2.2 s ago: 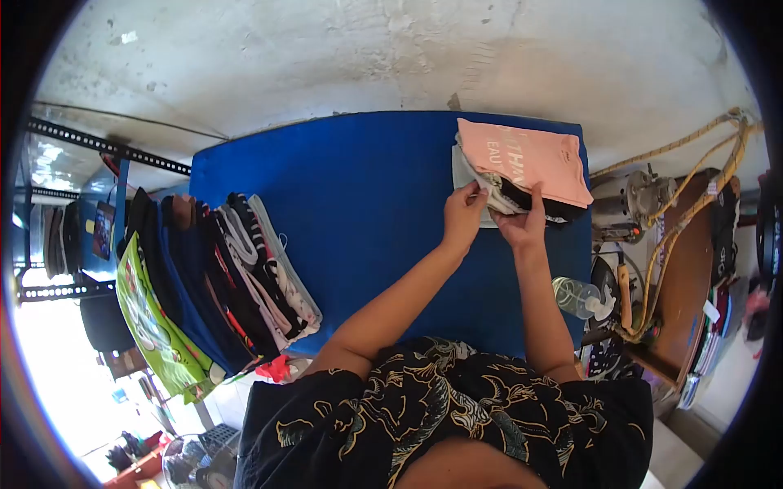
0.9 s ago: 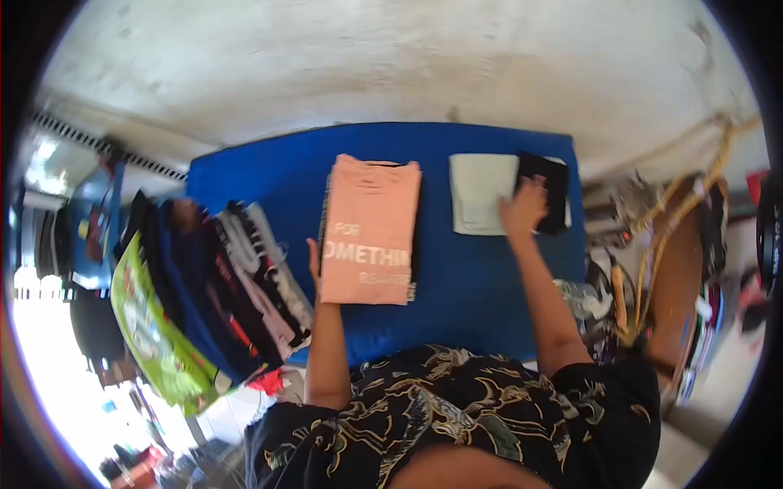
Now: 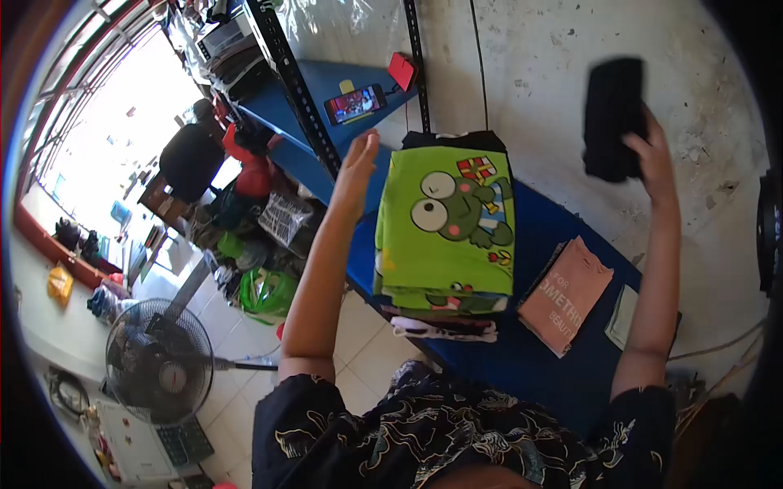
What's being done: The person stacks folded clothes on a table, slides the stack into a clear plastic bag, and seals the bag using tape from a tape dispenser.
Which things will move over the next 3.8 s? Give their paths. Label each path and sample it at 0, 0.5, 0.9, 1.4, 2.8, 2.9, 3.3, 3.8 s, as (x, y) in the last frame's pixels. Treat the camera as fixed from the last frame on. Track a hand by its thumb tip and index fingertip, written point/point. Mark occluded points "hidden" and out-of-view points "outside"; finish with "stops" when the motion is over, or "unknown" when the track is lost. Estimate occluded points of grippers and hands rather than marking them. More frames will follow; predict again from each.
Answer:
folded black cloth: (614, 119) (431, 158) (465, 154) (465, 154) (465, 154) (465, 154) (465, 154) hidden
folded pale green towel: (623, 318) (623, 318) (623, 318) (645, 325) (409, 190) stops
left hand: (369, 137)/(375, 131) (416, 150)/(402, 131) (390, 131)/(380, 103) (611, 347)/(610, 331) (385, 162)/(379, 117) (420, 109)/(411, 81) (469, 180)/(483, 157) (476, 154)/(478, 141)
right hand: (628, 135)/(627, 99) (468, 188)/(463, 151) (623, 335)/(613, 348) (652, 323)/(651, 324) (497, 258)/(511, 229) (481, 164)/(509, 141) (417, 242)/(467, 189) (608, 275)/(649, 269)

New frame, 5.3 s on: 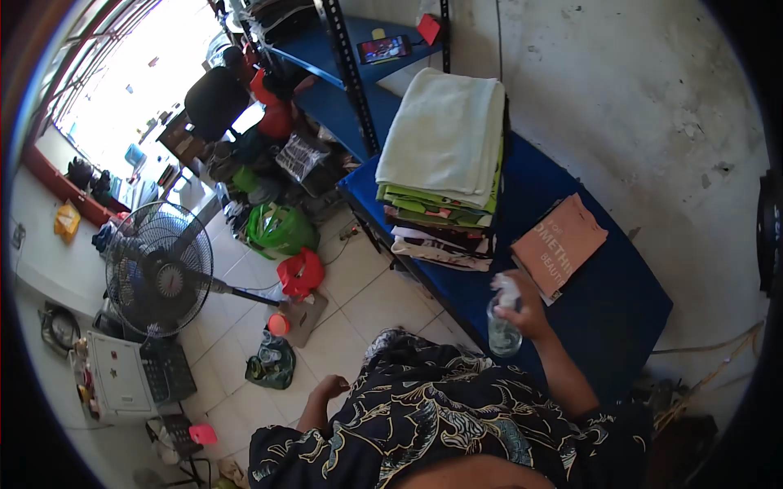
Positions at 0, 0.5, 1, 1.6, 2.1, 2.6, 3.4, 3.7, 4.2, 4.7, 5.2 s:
clear spray bottle: (505, 320) (349, 267) (376, 241) (363, 230) stops
plastic bag pack with yellow label: hidden hidden (383, 236) (386, 238) (426, 259) (406, 237) (406, 237) (406, 237) (399, 254) (405, 239) (410, 225)
long clear plastic bag pack: hidden hidden hidden hidden (454, 233) (455, 252) (414, 236) (400, 243) (373, 239) stops
left hand: (349, 390)/(349, 384) (364, 290)/(353, 263) (367, 249)/(371, 236) (345, 329)/(345, 323) (347, 350)/(343, 351) (351, 347)/(345, 347) (358, 345)/(354, 347) (360, 344)/(356, 345) (361, 341)/(358, 344) (362, 341)/(361, 344) (368, 341)/(366, 344)
right hand: (497, 312)/(497, 285) (327, 267)/(336, 237) (395, 313)/(407, 303) (433, 242)/(432, 246) (481, 257)/(479, 256) (469, 260)/(480, 259) (457, 280)/(458, 280) (457, 282)/(460, 282) (421, 246)/(425, 248) (434, 230)/(439, 232) (443, 250)/(443, 247)

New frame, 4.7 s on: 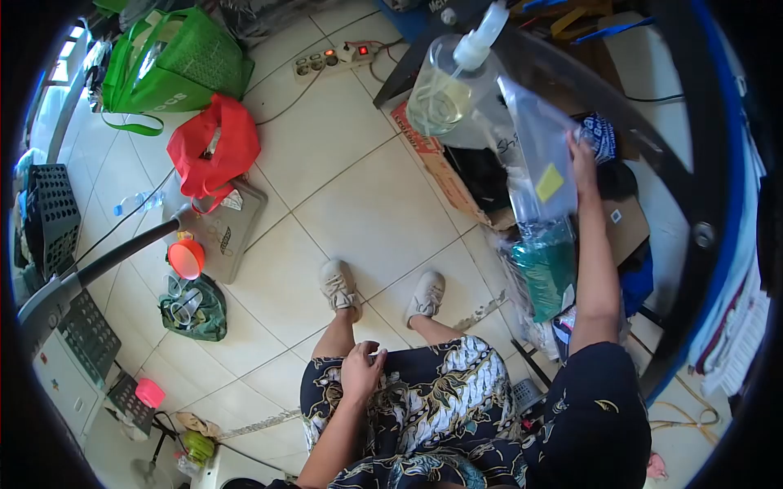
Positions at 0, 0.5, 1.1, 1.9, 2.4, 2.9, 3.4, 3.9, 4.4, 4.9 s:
plastic bag pack with yellow label: (541, 149) (538, 107) (516, 78) hidden hidden hidden hidden hidden hidden hidden
left hand: (384, 351)/(375, 347) (393, 346)/(384, 342) (398, 330)/(389, 324) unknown
right hand: (566, 134)/(561, 136) (543, 163)/(541, 156) (500, 85)/(501, 88) unknown

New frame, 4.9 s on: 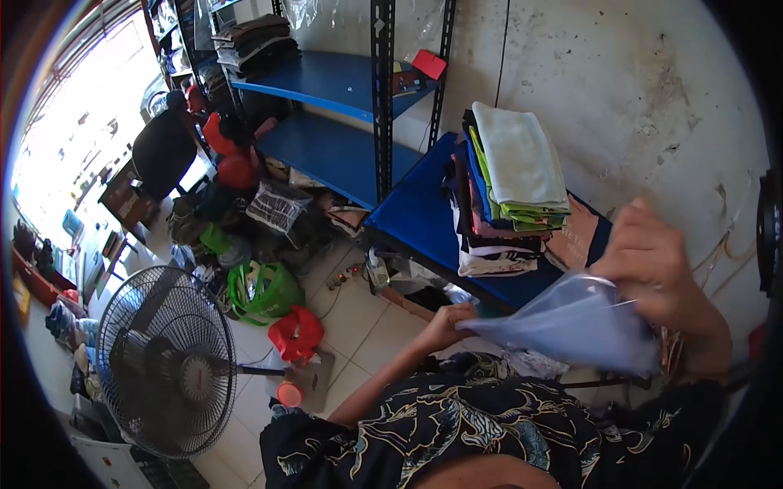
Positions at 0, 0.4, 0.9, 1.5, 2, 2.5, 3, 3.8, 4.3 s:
plastic bag pack with yellow label: (563, 328) (561, 335) (530, 320) (516, 289) (504, 296) (494, 301) (499, 322) hidden hidden
large clear plastic bag: hidden hidden (661, 253) (628, 225) (639, 220) (655, 323) (564, 340) (551, 374) (577, 329)
left hand: (477, 336)/(478, 327) (484, 335)/(484, 325) (476, 334)/(474, 326) (479, 309)/(476, 295) (474, 310)/(471, 299) (464, 308)/(465, 298) (489, 320)/(496, 306) (486, 302)/(491, 297) (541, 321)/(548, 314)
right hand: (606, 283)/(604, 279) (635, 299)/(630, 278) (700, 216)/(675, 185) (687, 248)/(665, 212) (665, 252)/(649, 215) (630, 292)/(624, 255) (505, 339)/(509, 317) (560, 389)/(563, 385) (569, 306)/(572, 298)

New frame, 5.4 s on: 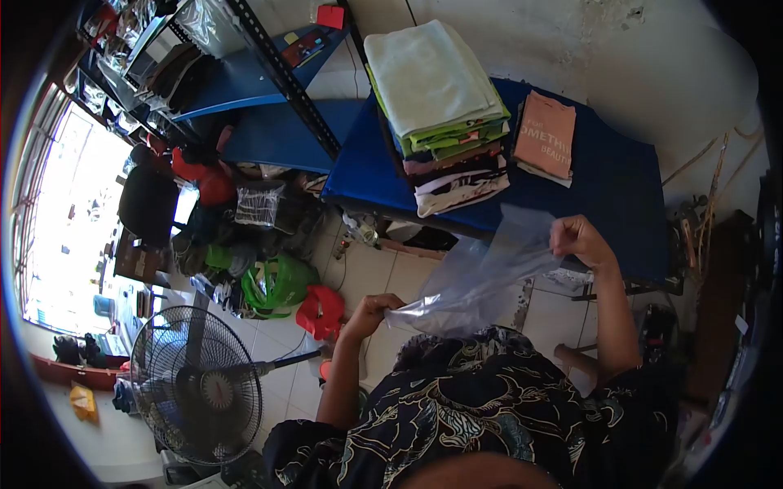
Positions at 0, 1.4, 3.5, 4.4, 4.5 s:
large clear plastic bag: (477, 279) (459, 297) (510, 241) (481, 213) (473, 211)
left hand: (395, 315)/(403, 311) (392, 345)/(399, 344) (409, 219)/(407, 214) (415, 153)/(389, 146) (416, 147)/(388, 131)
right hand: (553, 255)/(562, 245) (517, 342)/(516, 339) (513, 177)/(507, 170) (507, 129)/(517, 122) (498, 124)/(504, 111)

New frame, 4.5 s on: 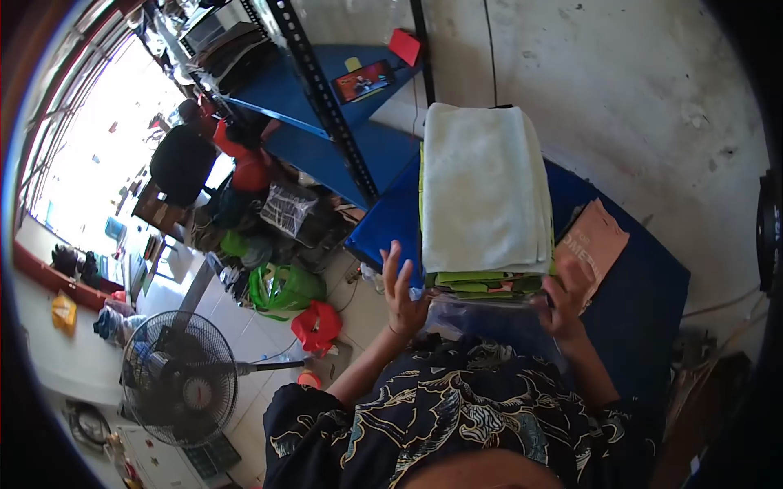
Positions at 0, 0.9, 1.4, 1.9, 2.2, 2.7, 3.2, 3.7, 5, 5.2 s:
folded pink T-shirt: (592, 248) (592, 248) (592, 248) (592, 248) (592, 248) (591, 250) (615, 276) (574, 176) (490, 193) (490, 193)
folded pale green towel: (485, 188) (485, 188) (492, 179) (618, 174) (675, 248) (628, 308) (636, 307) stops
clear spray bottle: (372, 278) (372, 278) (372, 278) hidden hidden hidden hidden hidden (370, 278) (332, 269)
left hand: (441, 284)/(416, 261) (414, 229)/(436, 215) (445, 165)/(454, 154) (636, 125)/(647, 104) (695, 220)/(708, 204) (571, 283)/(589, 272) (634, 314)/(644, 287) (552, 213)/(532, 175) (360, 275)/(358, 276) (335, 272)/(328, 272)
right hand: (536, 291)/(549, 279) (540, 306)/(553, 286) (563, 181)/(563, 186) (634, 216)/(575, 195) (709, 264)/(699, 242) (635, 321)/(641, 318) (610, 306)/(603, 293) (618, 187)/(585, 183) (593, 276)/(619, 252) (453, 301)/(464, 262)

